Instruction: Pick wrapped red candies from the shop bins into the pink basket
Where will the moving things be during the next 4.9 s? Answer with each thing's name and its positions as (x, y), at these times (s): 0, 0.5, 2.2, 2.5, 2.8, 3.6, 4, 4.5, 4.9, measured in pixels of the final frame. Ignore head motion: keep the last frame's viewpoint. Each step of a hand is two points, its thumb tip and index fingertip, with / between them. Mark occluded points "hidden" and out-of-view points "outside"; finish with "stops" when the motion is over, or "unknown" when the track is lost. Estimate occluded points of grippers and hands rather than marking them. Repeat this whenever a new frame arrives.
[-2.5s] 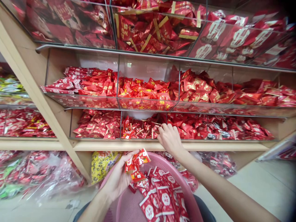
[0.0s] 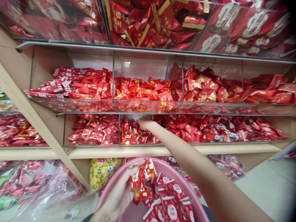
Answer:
right hand: (143, 125)/(139, 125) (141, 126)/(142, 124) (139, 117)/(139, 115) (134, 119)/(135, 122) (140, 130)/(139, 125) (141, 124)/(139, 123) (141, 124)/(140, 125) (141, 127)/(138, 128) (139, 126)/(136, 127)

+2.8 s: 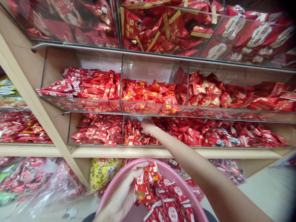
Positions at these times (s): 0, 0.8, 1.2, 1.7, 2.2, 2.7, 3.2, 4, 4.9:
left hand: (142, 171)/(145, 160) (142, 172)/(146, 162) (141, 172)/(144, 162) (142, 173)/(146, 163) (143, 172)/(147, 163) (144, 173)/(147, 163) (143, 173)/(146, 162) (145, 175)/(148, 163) (146, 172)/(150, 164)
right hand: (143, 132)/(142, 127) (143, 125)/(142, 125) (144, 125)/(142, 126) (143, 128)/(140, 130) (142, 127)/(139, 128) (142, 128)/(139, 128) (143, 124)/(142, 125) (140, 116)/(138, 115) (162, 140)/(155, 137)

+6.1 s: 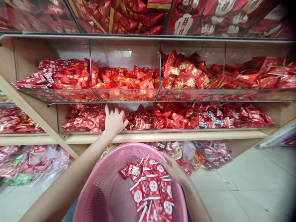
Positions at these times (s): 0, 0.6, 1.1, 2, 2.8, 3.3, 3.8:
pink plastic basket: (130, 192) (129, 189) (129, 185) (131, 187) (129, 202) (129, 199) (128, 199)
dark red candy with gold ends: hidden hidden hidden (144, 112) (115, 179) (114, 195) (114, 195)
left hand: (128, 120)/(124, 112) (133, 122)/(133, 115) (132, 121)/(132, 118) (142, 108)/(139, 113) (127, 175)/(122, 175) unknown
right hand: (160, 159)/(156, 153) (160, 159)/(156, 152) (159, 159)/(155, 152) (160, 159)/(156, 152) (164, 168)/(161, 159) (165, 168)/(163, 159) (166, 168)/(164, 159)

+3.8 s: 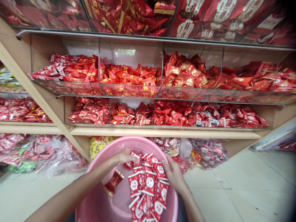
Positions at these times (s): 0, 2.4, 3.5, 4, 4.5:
pink plastic basket: (127, 185) (128, 179) (130, 182) (129, 182) (127, 181)
red candy packets with white speckled print: (134, 158) (132, 105) hidden hidden hidden
left hand: (139, 161)/(138, 159) (135, 107)/(135, 102) (140, 163)/(140, 164) unknown

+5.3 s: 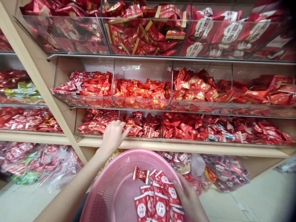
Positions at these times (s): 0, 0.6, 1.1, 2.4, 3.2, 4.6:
pink plastic basket: (136, 196) (135, 187) (135, 175) stops
left hand: (130, 127)/(126, 130) (123, 163)/(128, 158) (122, 160)/(127, 155) (122, 159)/(125, 153) (122, 158)/(126, 153) (121, 158)/(124, 154)
right hand: (174, 181)/(172, 171) (169, 168)/(169, 166) (140, 117)/(137, 114) (128, 110)/(128, 109) unknown

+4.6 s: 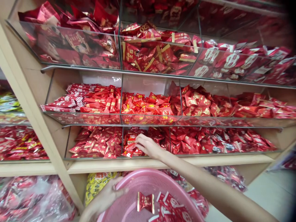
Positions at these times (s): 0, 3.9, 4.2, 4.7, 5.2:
pink plastic basket: (149, 207) hidden outside outside outside
right hand: (137, 145)/(134, 146) (160, 148)/(159, 149) (167, 148)/(164, 149) (167, 165)/(166, 166) (171, 169)/(169, 170)

